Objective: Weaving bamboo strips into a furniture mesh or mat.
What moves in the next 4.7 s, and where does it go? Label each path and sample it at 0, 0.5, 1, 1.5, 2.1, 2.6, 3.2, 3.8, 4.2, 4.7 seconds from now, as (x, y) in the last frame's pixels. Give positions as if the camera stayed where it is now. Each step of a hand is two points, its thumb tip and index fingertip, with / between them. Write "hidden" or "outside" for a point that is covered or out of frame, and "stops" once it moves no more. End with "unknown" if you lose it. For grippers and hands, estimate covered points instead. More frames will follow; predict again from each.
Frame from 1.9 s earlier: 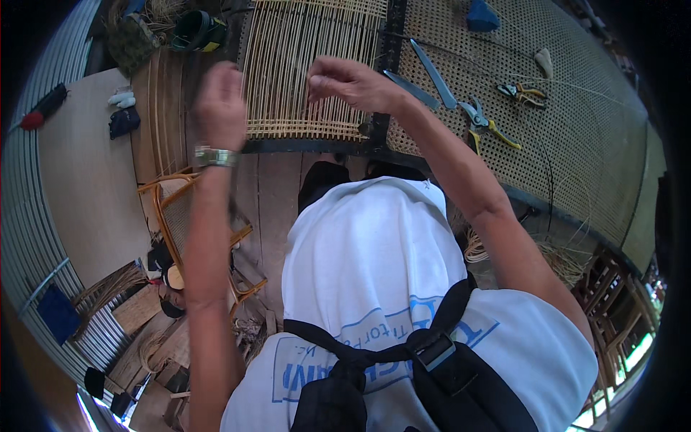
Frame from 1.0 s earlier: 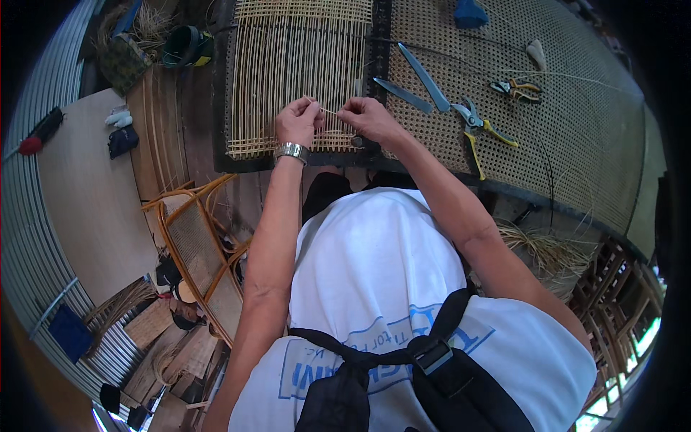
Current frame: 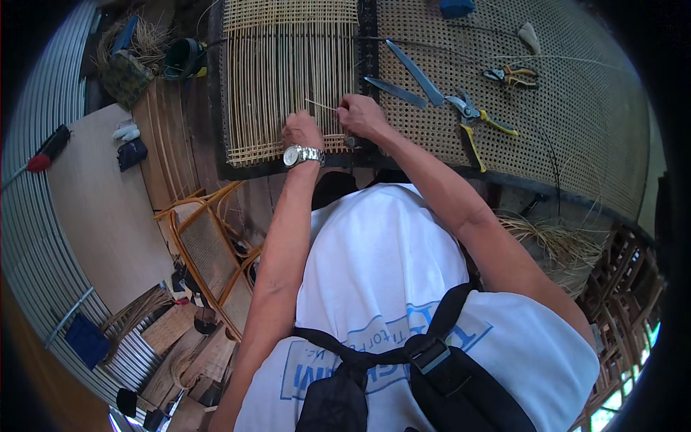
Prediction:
thin bamboo strip: (323, 105) (324, 109) (312, 107) (314, 109) (316, 110) (313, 109) (307, 108) (303, 107) (302, 107) (296, 105)
left hand: (311, 118)/(307, 119) (308, 116)/(300, 120) (302, 116)/(299, 115) (302, 114)/(297, 118) (304, 116)/(300, 116) (301, 115)/(296, 115) (296, 114)/(291, 115) (290, 115)/(286, 118) (286, 115)/(282, 116) (282, 112)/(277, 114)
right hand: (342, 109)/(343, 108) (344, 112)/(345, 111) (329, 112)/(331, 108) (331, 118)/(332, 114) (333, 119)/(335, 115) (330, 114)/(329, 112) (327, 112)/(327, 110) (323, 111)/(322, 109) (322, 111)/(321, 109) (316, 109)/(317, 107)

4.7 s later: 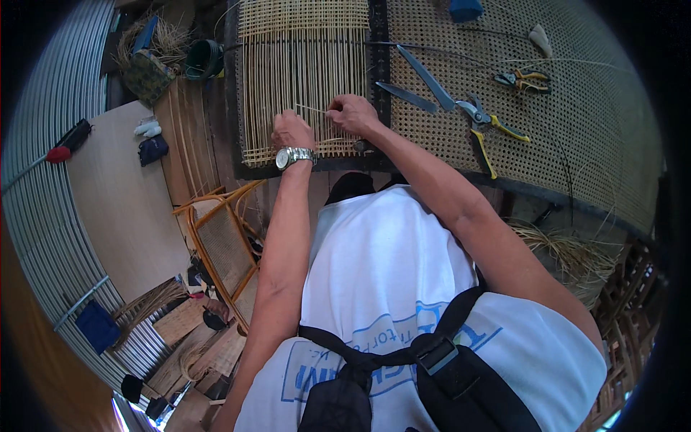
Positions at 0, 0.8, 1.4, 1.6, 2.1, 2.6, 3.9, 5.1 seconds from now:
thin bamboo strip: (312, 108) (310, 107) (306, 106) (307, 106) (303, 105) (303, 111) (303, 132) (252, 148)
left hand: (297, 115)/(293, 117) (293, 116)/(288, 119) (284, 115)/(280, 115) (287, 118)/(284, 120) (284, 111)/(280, 99) (278, 118)/(274, 120) (272, 155)/(269, 154) (200, 151)/(204, 157)
right hand: (331, 112)/(332, 111) (331, 112)/(331, 111) (330, 112)/(329, 111) (331, 113)/(330, 111) (323, 109)/(326, 107) (319, 119)/(337, 121) (347, 131)/(356, 132) (316, 155)/(321, 142)

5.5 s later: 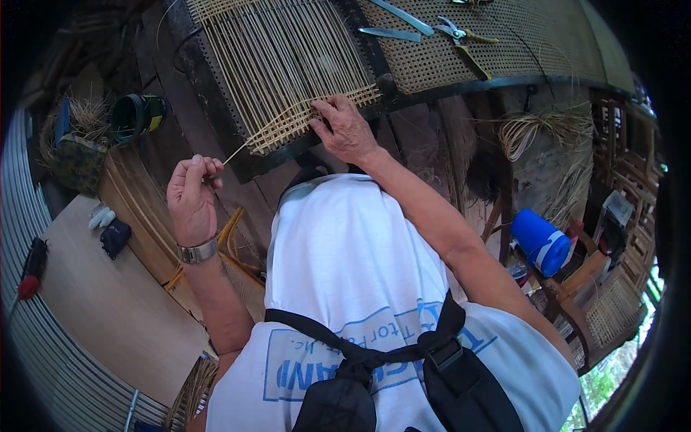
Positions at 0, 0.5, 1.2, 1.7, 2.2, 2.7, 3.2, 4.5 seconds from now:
thin bamboo strip: (253, 138) (253, 146) (254, 149) (243, 121) (249, 129) (250, 145) (248, 139) (261, 134)
left hand: (196, 160)/(204, 168) (199, 166)/(207, 174) (197, 174)/(202, 182) (174, 121)/(181, 128) (184, 134)/(190, 145) (192, 166)/(198, 176) (200, 142)/(202, 151) (245, 145)/(237, 148)
right hand: (317, 125)/(318, 104) (311, 127)/(315, 105) (322, 100)/(317, 95) (318, 102)/(318, 98) (317, 105)/(321, 99) (327, 111)/(323, 102) (368, 139)/(365, 129) (419, 25)/(427, 22)

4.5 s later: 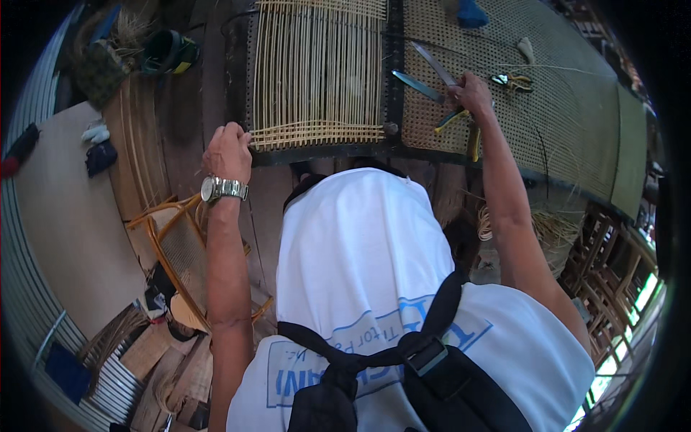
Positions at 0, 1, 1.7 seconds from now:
long steel knife: (436, 66) (361, 114) (355, 95)
left hand: (246, 135)/(239, 134) (240, 137)/(239, 139) (231, 115)/(234, 134)
right hand: (450, 87)/(459, 86) (395, 119)/(399, 115) (389, 90)/(390, 89)

